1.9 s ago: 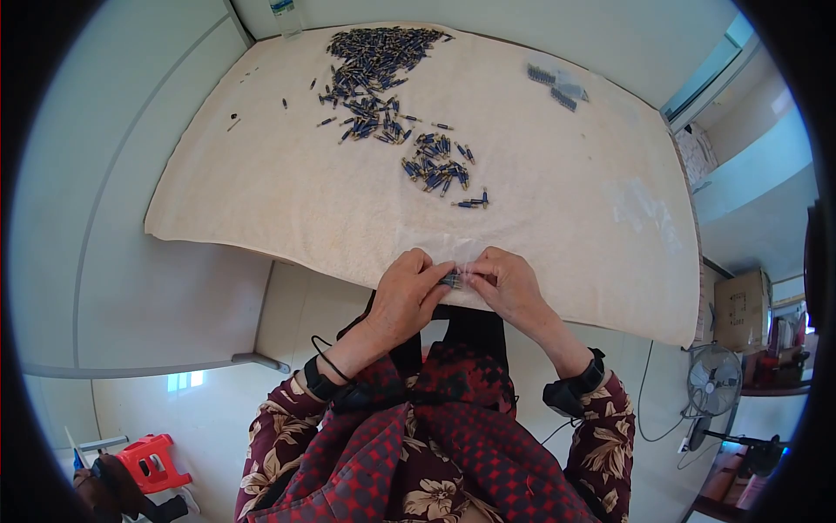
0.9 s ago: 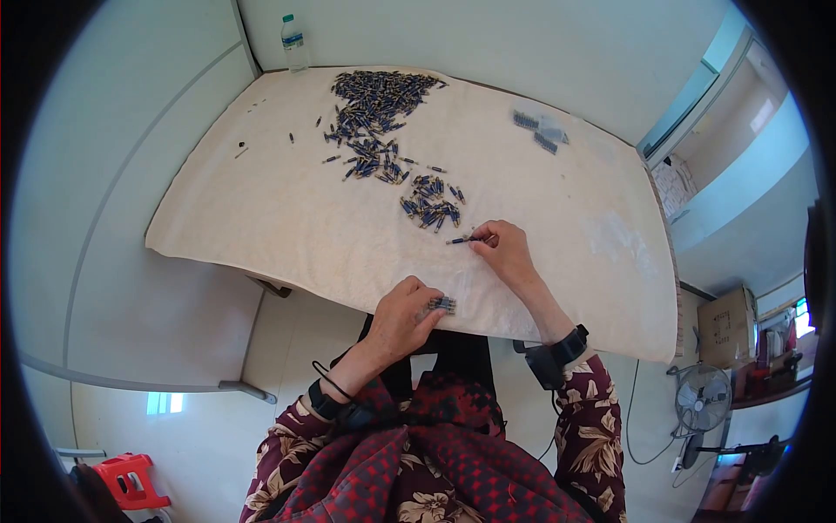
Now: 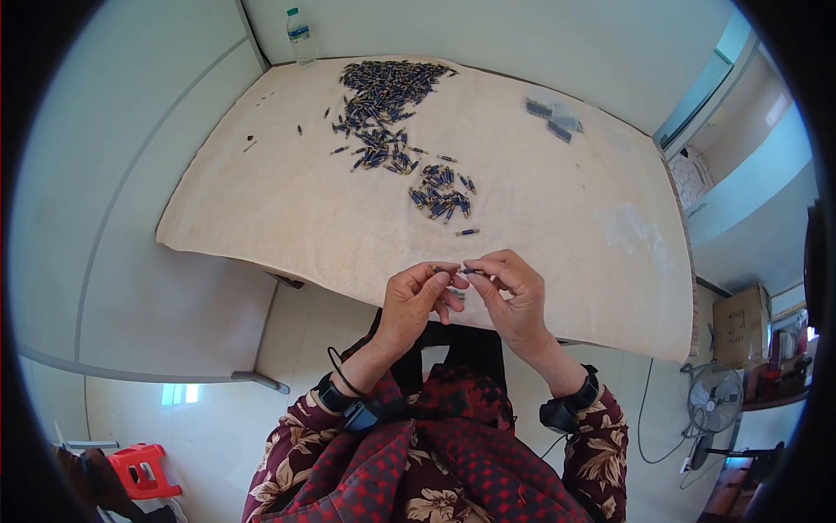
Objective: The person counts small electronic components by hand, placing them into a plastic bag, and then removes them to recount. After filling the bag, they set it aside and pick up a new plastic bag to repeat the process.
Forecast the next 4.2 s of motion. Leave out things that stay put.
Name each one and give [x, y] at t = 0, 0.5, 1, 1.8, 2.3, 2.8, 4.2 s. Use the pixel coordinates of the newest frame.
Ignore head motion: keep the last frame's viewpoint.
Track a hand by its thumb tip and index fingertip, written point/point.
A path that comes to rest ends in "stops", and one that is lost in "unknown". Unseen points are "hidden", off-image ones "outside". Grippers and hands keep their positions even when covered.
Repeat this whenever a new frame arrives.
pair of blue and gold connectors: [461, 271] [449, 277] [445, 283] [452, 292] [456, 291] [472, 329] [501, 301]
left hand: [443, 272]/[457, 266] [449, 287]/[460, 293] [447, 290]/[448, 308] [452, 294]/[454, 318] [452, 299]/[457, 315] [466, 336]/[462, 352] [463, 287]/[478, 285]
right hand: [472, 276]/[468, 264] [455, 283]/[462, 287] [453, 285]/[446, 274] [456, 294]/[452, 289] [463, 286]/[458, 280] [483, 328]/[478, 321] [509, 303]/[509, 299]

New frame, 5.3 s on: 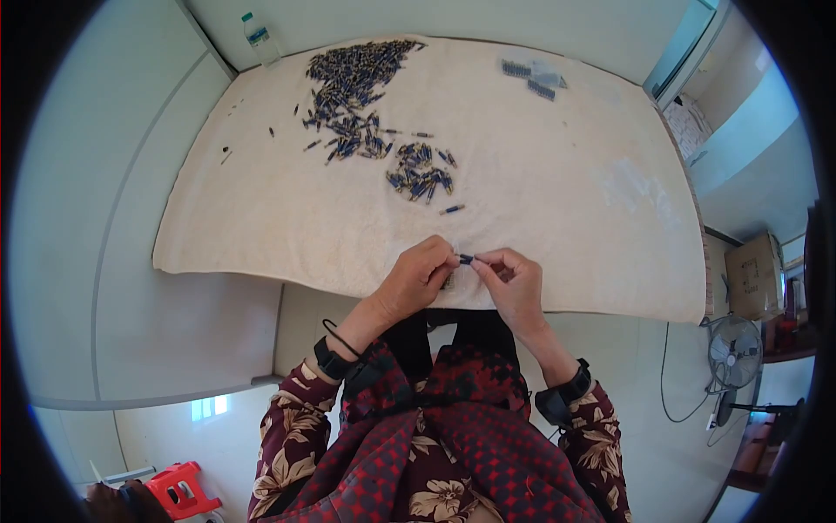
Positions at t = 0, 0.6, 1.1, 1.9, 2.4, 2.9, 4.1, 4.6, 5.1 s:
small clear plastic bag of connectors: [453, 272] [450, 275] [447, 274] [439, 269] [438, 268] [439, 269] [432, 271] stops
pair of blue and gold connectors: [452, 209] [452, 209] [452, 209] [452, 209] [452, 209] [452, 209] [454, 173] [438, 213] [421, 254]
left hand: [450, 269]/[454, 265] [449, 267]/[451, 264] [440, 271]/[445, 264] [420, 293]/[430, 282] [420, 289]/[427, 262] [422, 288]/[428, 262] [421, 288]/[420, 260] [421, 281]/[422, 256] [414, 262]/[432, 258]
right hand: [477, 263]/[477, 260] [463, 270]/[462, 263] [461, 270]/[465, 265] [458, 275]/[457, 267] [462, 274]/[454, 262] [467, 268]/[460, 260] [446, 179]/[454, 176] [446, 223]/[449, 225] [439, 270]/[432, 261]

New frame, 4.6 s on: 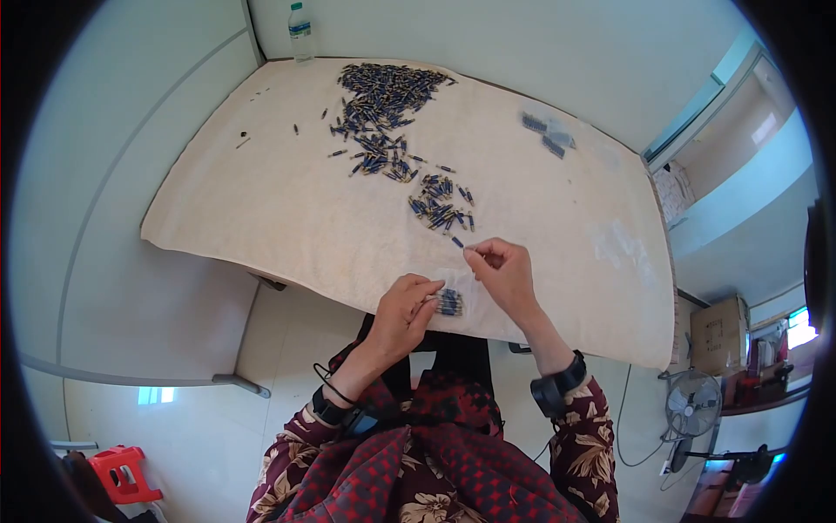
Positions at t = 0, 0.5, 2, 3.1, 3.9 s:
pair of blue and gold connectors: [458, 245] [446, 280] [464, 307] [477, 343] [490, 305]
left hand: [437, 304]/[442, 281] [443, 286]/[456, 285] [459, 314]/[462, 317] [462, 351]/[461, 355] [434, 310]/[435, 303]
right hand: [468, 255]/[469, 258] [464, 296]/[459, 288] [469, 315]/[472, 288] [491, 344]/[492, 341] [500, 307]/[500, 305]

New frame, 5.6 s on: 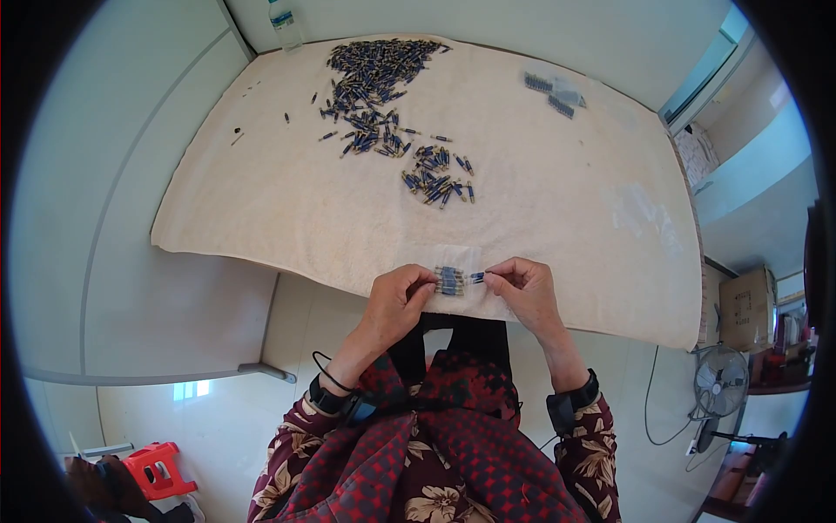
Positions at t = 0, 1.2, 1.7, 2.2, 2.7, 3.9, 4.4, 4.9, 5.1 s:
small clear plastic bag of connectors: [452, 276] [456, 277] [477, 287] [479, 269] [472, 274] [462, 268] [449, 275] stops
pair of blue and gold connectors: [478, 277] [477, 279] [475, 282] [479, 277] [472, 267] [461, 267] hidden hidden hidden
left hand: [431, 286]/[433, 280] [437, 286]/[435, 282] [480, 289]/[460, 281] [469, 284]/[461, 280] [463, 283]/[457, 283] [462, 290]/[458, 283] [429, 291]/[433, 268] stops
right hand: [486, 278]/[487, 275] [487, 280]/[488, 278] [488, 282]/[487, 279] [491, 281]/[491, 279] [483, 272]/[486, 271] [466, 274]/[467, 271] [467, 268]/[468, 268] [462, 269]/[464, 267] [461, 267]/[462, 264]

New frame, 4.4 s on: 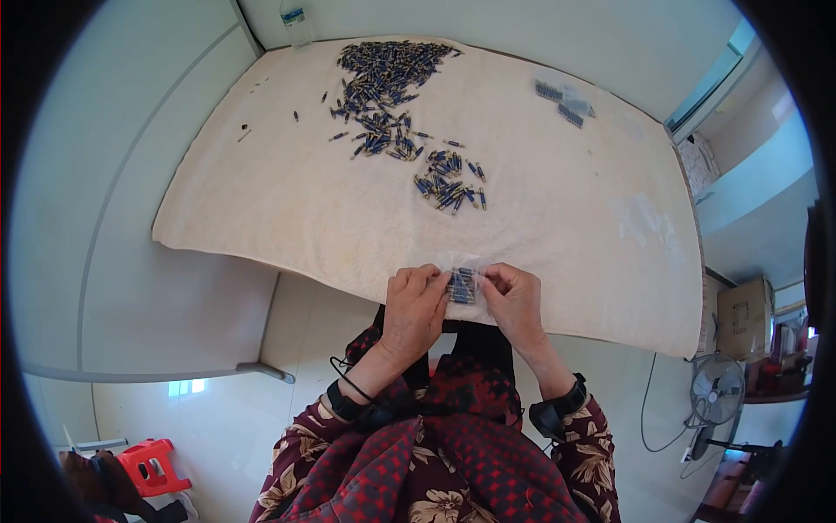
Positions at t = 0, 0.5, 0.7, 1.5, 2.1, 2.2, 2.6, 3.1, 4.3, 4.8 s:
pair of blue and gold connectors: [477, 199] [477, 199] [477, 199] [477, 199] [477, 199] [477, 199] [477, 199] [477, 199] [481, 195] [465, 248]
left hand: [441, 297]/[446, 274] [443, 299]/[447, 280] [441, 299]/[445, 281] [433, 289]/[446, 260] [435, 290]/[447, 260] [435, 290]/[446, 261] [436, 288]/[449, 261] [436, 287]/[446, 254] [436, 289]/[445, 259] [445, 250]/[447, 232]
right hand: [479, 275]/[479, 275] [474, 276]/[475, 274] [472, 274]/[474, 271] [475, 278]/[475, 271] [476, 278]/[475, 270] [477, 275]/[476, 267] [478, 278]/[477, 270] [486, 209]/[486, 203] [481, 202]/[492, 204] [469, 258]/[467, 263]

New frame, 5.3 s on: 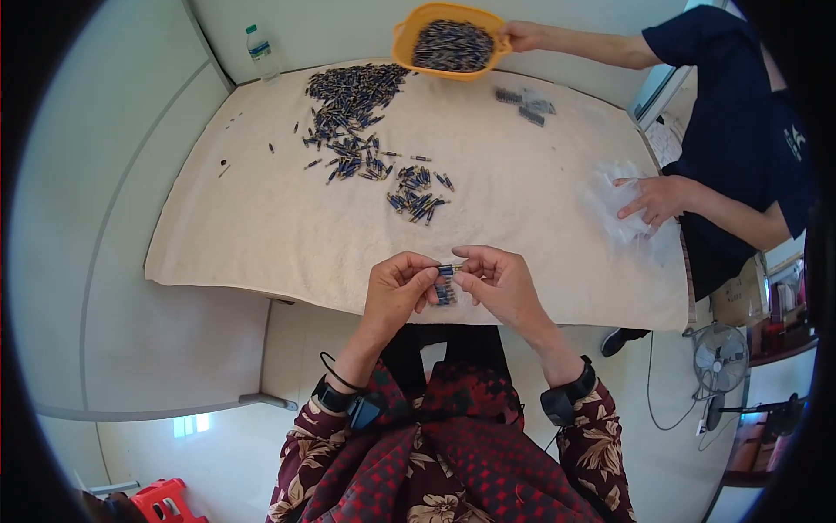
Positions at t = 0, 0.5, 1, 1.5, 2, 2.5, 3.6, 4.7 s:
pair of blue and gold connectors: [447, 271] [456, 274] [468, 311] [492, 269] [472, 274] [457, 264] hidden hidden
left hand: [436, 271]/[440, 269] [443, 273]/[446, 279] [455, 309]/[457, 312] [472, 282]/[452, 272] [455, 275]/[444, 275] [450, 275]/[445, 276] [430, 291]/[433, 273] [428, 292]/[430, 279]
right hand: [454, 277]/[451, 268] [470, 281]/[473, 260] [479, 310]/[474, 304] [502, 271]/[498, 268] [484, 273]/[481, 274] [464, 269]/[465, 266] [456, 270]/[454, 267] [455, 263]/[452, 256]

